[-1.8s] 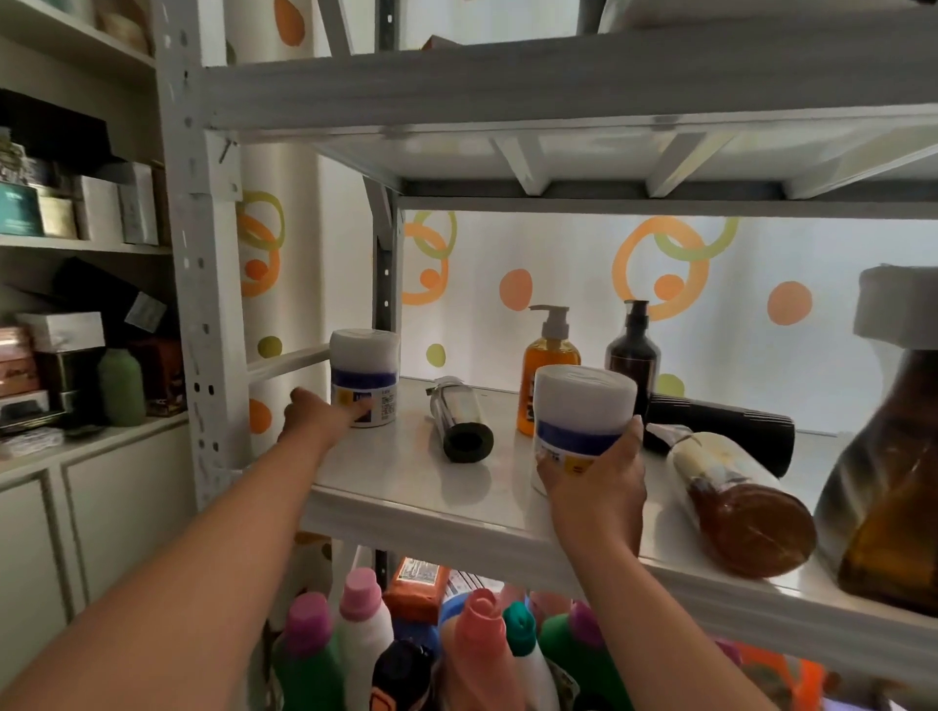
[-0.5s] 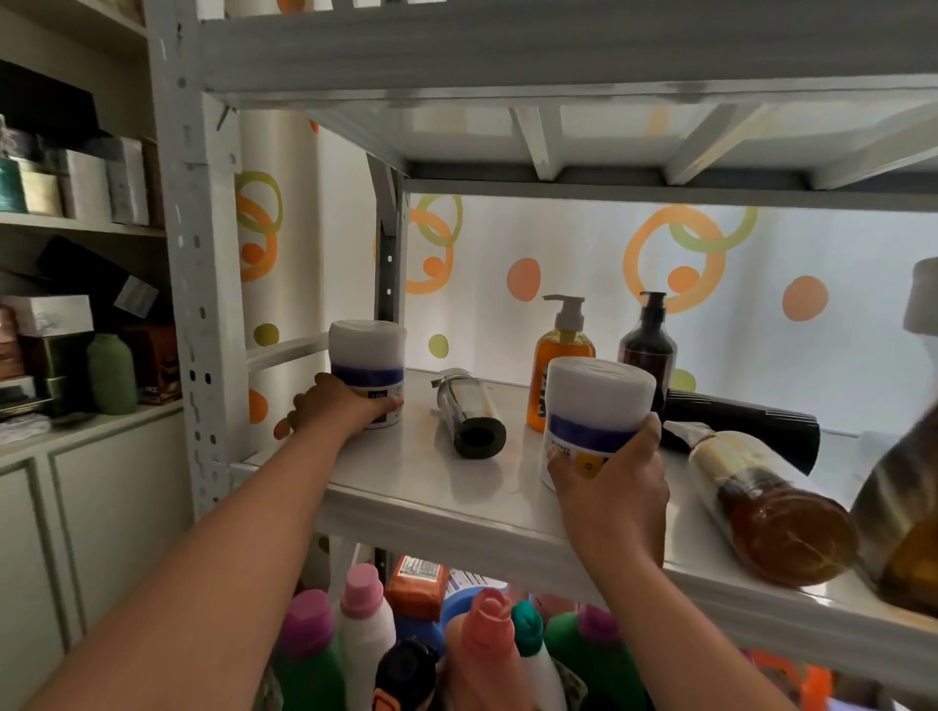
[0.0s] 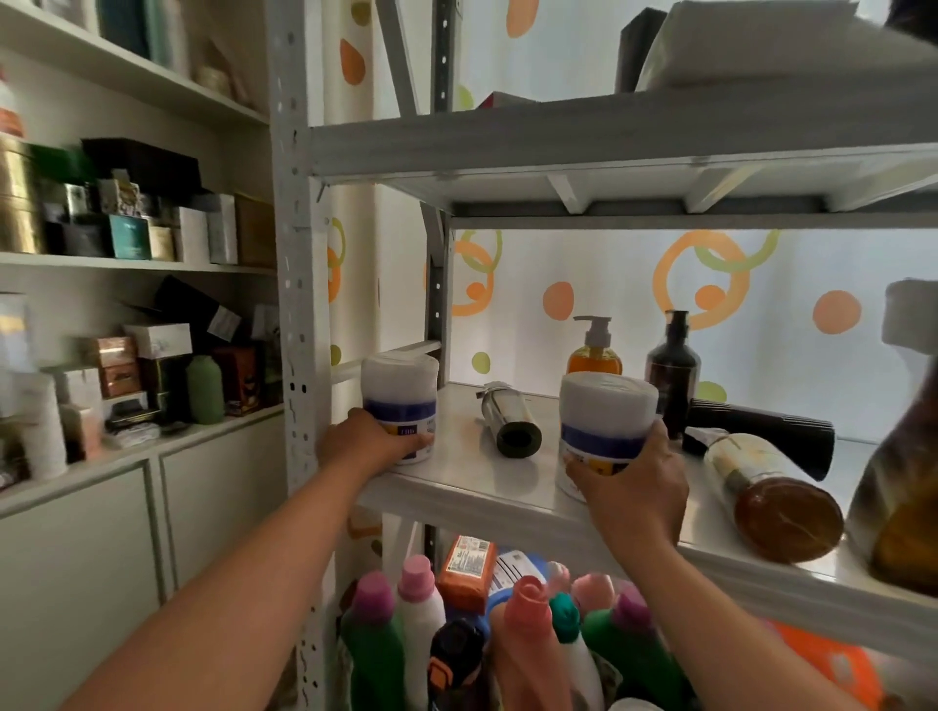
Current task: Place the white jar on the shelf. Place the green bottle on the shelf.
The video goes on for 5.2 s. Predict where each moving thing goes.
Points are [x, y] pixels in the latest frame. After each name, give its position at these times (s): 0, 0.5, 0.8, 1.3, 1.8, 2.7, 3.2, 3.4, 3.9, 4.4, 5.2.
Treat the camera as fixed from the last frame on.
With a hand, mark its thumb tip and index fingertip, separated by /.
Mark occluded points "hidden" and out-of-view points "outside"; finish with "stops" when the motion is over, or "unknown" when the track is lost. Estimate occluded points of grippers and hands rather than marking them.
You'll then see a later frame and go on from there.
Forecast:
white jar with blue band: [605, 434] [468, 408] [466, 421] [485, 419] stops
dark green bottle: [509, 419] [509, 419] [509, 419] [509, 419] [521, 419] [543, 419] [576, 438] [577, 438] [564, 430] [546, 423] [576, 445]
left hand: [437, 435]/[381, 417] [420, 442]/[385, 424] [422, 438]/[389, 417] [418, 439]/[376, 415] [475, 432]/[458, 427] [556, 453]/[571, 464] [589, 442]/[565, 439] [596, 441]/[559, 448] [583, 434]/[552, 463] [572, 439]/[535, 435] [594, 447]/[556, 443]
right hand: [570, 457]/[648, 416] [431, 437]/[500, 382] [433, 442]/[495, 397] [456, 440]/[517, 397] [498, 423]/[534, 390] [548, 440]/[563, 416] [586, 469]/[612, 440] [590, 467]/[615, 442] [591, 462]/[597, 435] [571, 499]/[581, 421] [608, 473]/[614, 468]

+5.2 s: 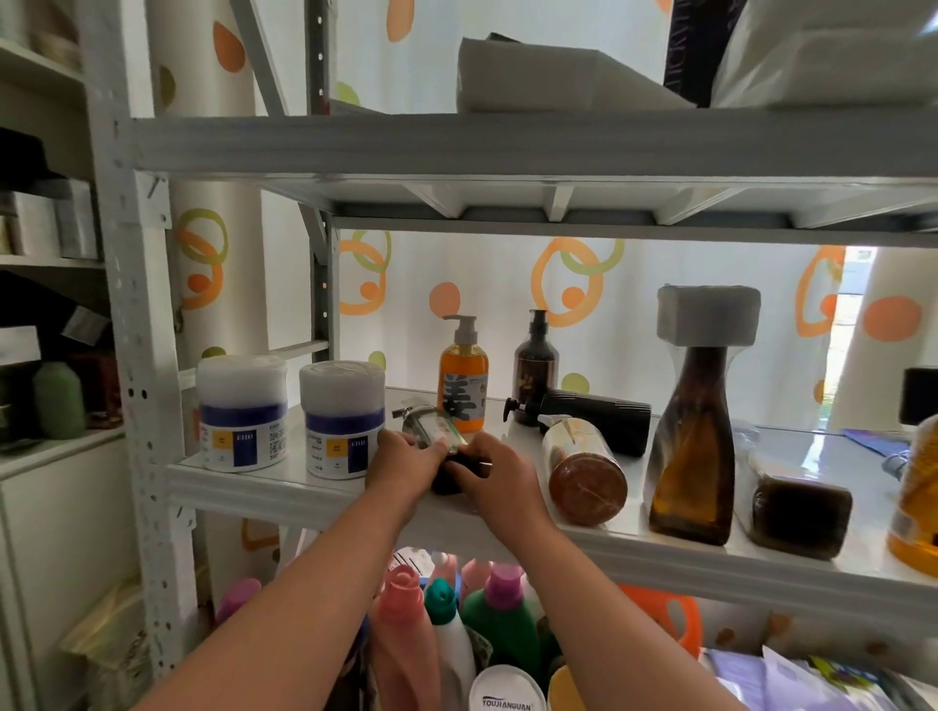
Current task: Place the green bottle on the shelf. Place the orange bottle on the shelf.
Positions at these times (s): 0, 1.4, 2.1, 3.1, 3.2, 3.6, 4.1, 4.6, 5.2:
dark green bottle: [435, 437] [428, 418] [419, 430] [409, 445] stops
orange pump bottle with black character: [463, 383] [463, 383] [463, 383] [460, 375] [460, 376] [464, 378] [485, 389] [494, 408] [514, 426]
left hand: [444, 437]/[413, 436] [415, 450]/[402, 423] [397, 435]/[404, 438] [488, 358]/[458, 355] [483, 360]/[447, 359] [490, 390]/[444, 369] [518, 391]/[461, 376] [507, 420]/[473, 397] [511, 444]/[481, 418]
right hand: [448, 460]/[455, 455] [440, 463]/[433, 458] [429, 454]/[421, 438] [485, 403]/[489, 394] [481, 408]/[490, 395] unknown

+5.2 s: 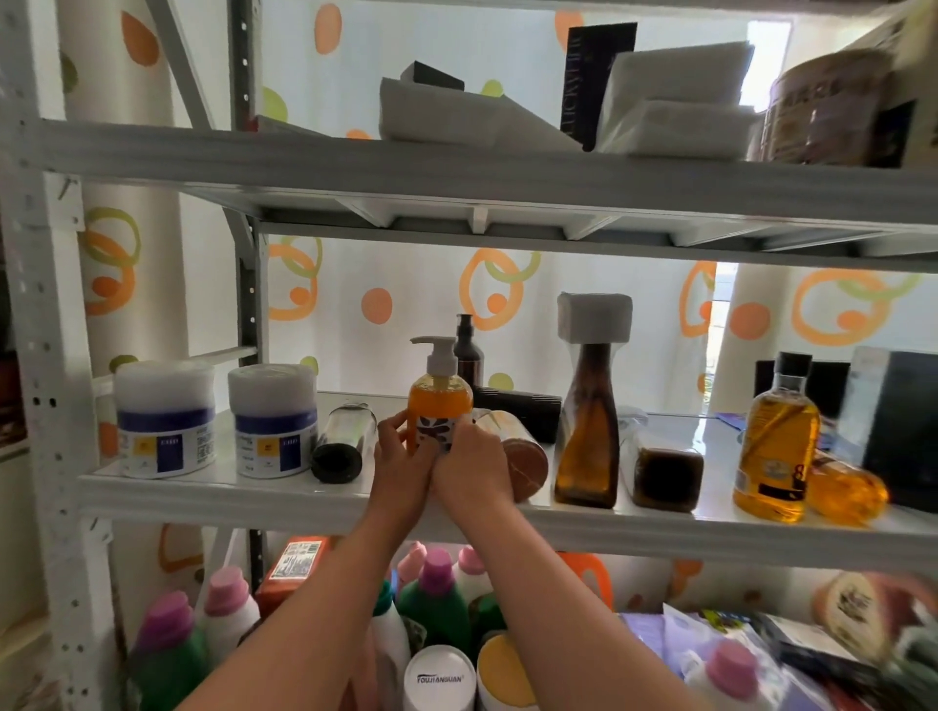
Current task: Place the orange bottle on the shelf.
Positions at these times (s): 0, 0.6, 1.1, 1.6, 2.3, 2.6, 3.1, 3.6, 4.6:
brown spray bottle with foam-wrapped top: [589, 409] [589, 409] [589, 409] [589, 409] [593, 402] [612, 403] [638, 405] [661, 408] [664, 405]
square-based brown bottle in plastic wrap: [661, 465] [661, 465] [661, 465] [661, 465] [676, 465] [702, 468] [721, 470] [725, 470] [729, 474]
left hand: [436, 434]/[409, 412] [473, 455]/[416, 422] [481, 453]/[423, 420] [478, 455]/[429, 413] [610, 450]/[574, 385] [626, 451]/[591, 386] [663, 465]/[610, 401] [686, 470]/[629, 409] [511, 457]/[504, 437]
right hand: [444, 441]/[453, 423] [486, 466]/[503, 423] [487, 465]/[497, 421] [527, 475]/[538, 437] [653, 482]/[695, 442] [684, 483]/[724, 446] [695, 486]/[734, 443] [694, 483]/[740, 444] [499, 472]/[521, 430]

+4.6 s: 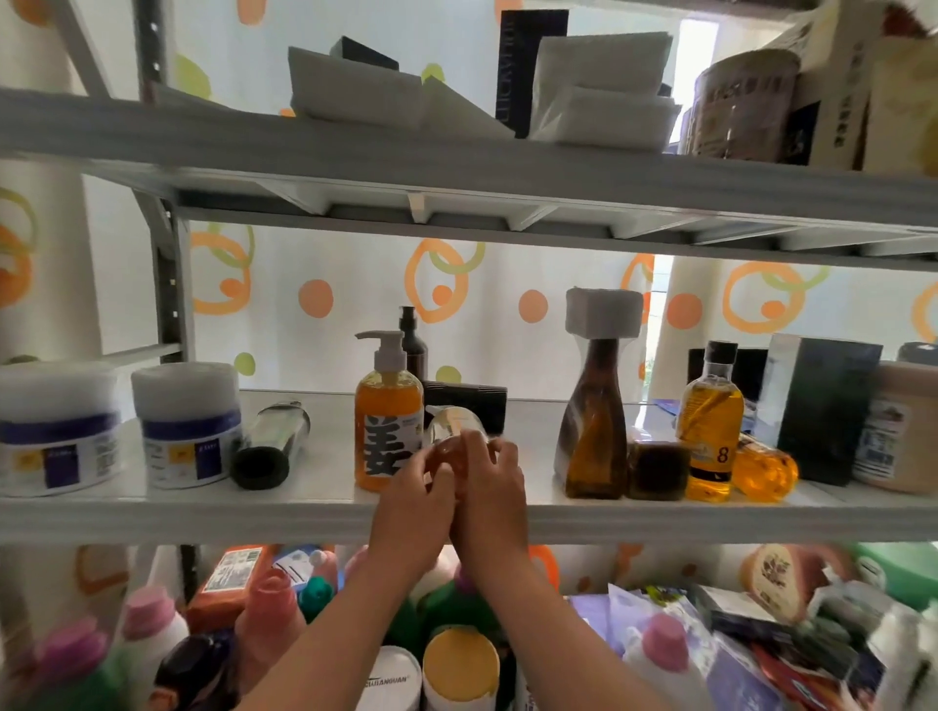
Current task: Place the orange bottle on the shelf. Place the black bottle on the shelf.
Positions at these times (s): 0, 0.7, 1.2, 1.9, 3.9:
orange pump bottle with black character: [388, 424] [388, 424] [388, 424] [458, 423] [463, 433]
amber pump bottle with gold label: [456, 440] [521, 443] [531, 453] stops
black pump bottle: [465, 403] [465, 403] [465, 403] [465, 403] [454, 360]
left hand: [445, 455]/[440, 434] [509, 459]/[501, 439] [397, 442]/[338, 414] [454, 455]/[429, 413] [436, 371]/[430, 387]
right hand: [434, 470]/[457, 426] [489, 491]/[515, 450] [408, 472]/[436, 407] [443, 456]/[466, 420] [486, 369]/[480, 348]

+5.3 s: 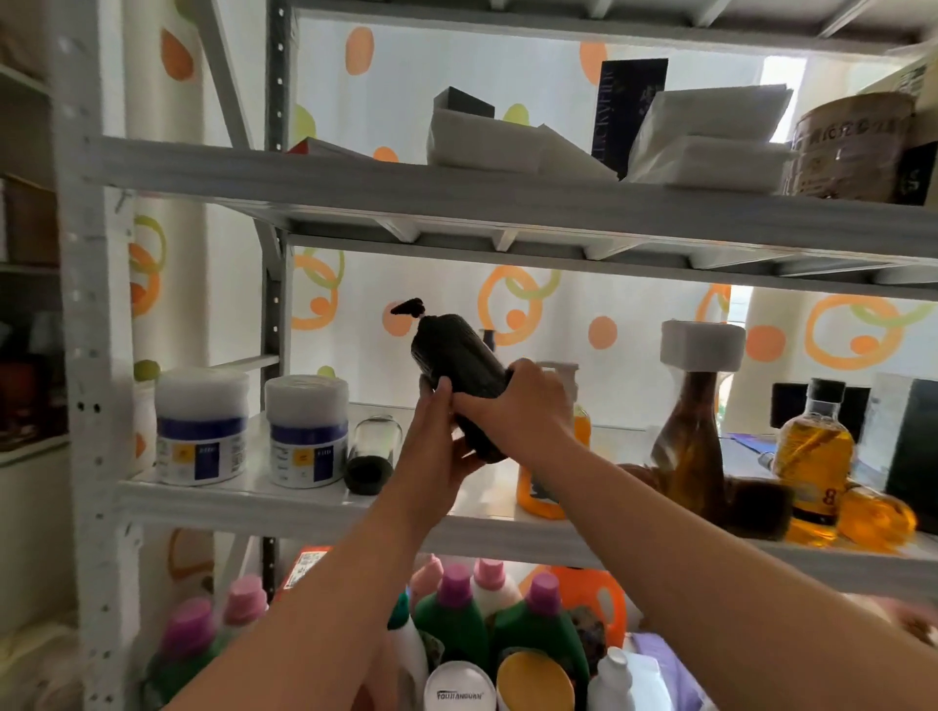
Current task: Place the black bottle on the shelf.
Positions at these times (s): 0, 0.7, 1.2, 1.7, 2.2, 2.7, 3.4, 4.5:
black pump bottle: [463, 381] [475, 459] [485, 440] [490, 433] [493, 433] [492, 433] [485, 438] [484, 450]
dark brown pump bottle with gold print: [486, 385] [486, 385] [486, 385] [486, 385] [483, 382] [458, 384] [446, 408] [436, 435]
left hand: [453, 379]/[471, 363] [458, 449]/[481, 458] [483, 441]/[474, 434] [459, 408]/[462, 418] [499, 403]/[464, 384] [477, 400]/[448, 388] [467, 426]/[419, 407] [462, 429]/[443, 403]
right hand: [447, 389]/[497, 383] [451, 460]/[475, 447] [472, 471]/[483, 431] [447, 476]/[464, 473] [462, 469]/[469, 465] [463, 479]/[476, 472] [468, 457]/[472, 437] [475, 476]/[478, 417]

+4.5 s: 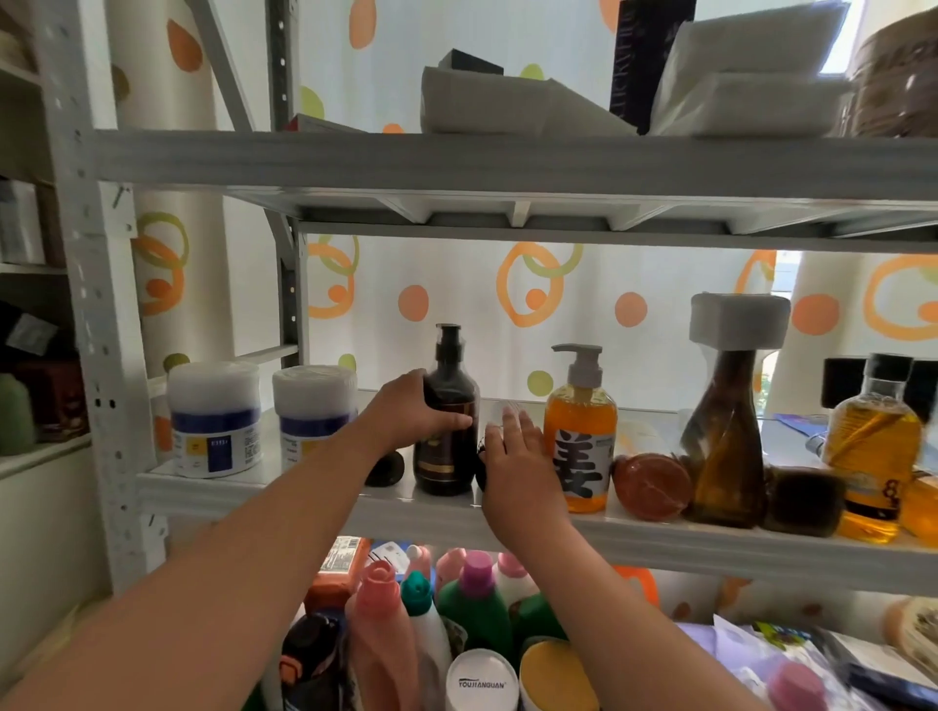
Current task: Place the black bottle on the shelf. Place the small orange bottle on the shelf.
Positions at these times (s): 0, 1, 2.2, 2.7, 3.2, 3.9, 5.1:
amber pump bottle with gold label: [646, 474] [646, 474] [646, 474] [646, 474] [644, 444] [639, 443] [648, 428]
black pump bottle: [495, 440] [512, 420] stops
left hand: [472, 418]/[453, 390] [529, 447]/[518, 418] [549, 384]/[533, 350] [548, 380]/[536, 345] [583, 427]/[582, 423] [677, 460]/[658, 428] [678, 507]/[638, 452]
right hand: [487, 466]/[488, 405] [489, 495]/[490, 432] [489, 517]/[488, 452] [498, 519]/[494, 472] [621, 477]/[624, 452] [630, 506]/[642, 457] [651, 526]/[653, 487]

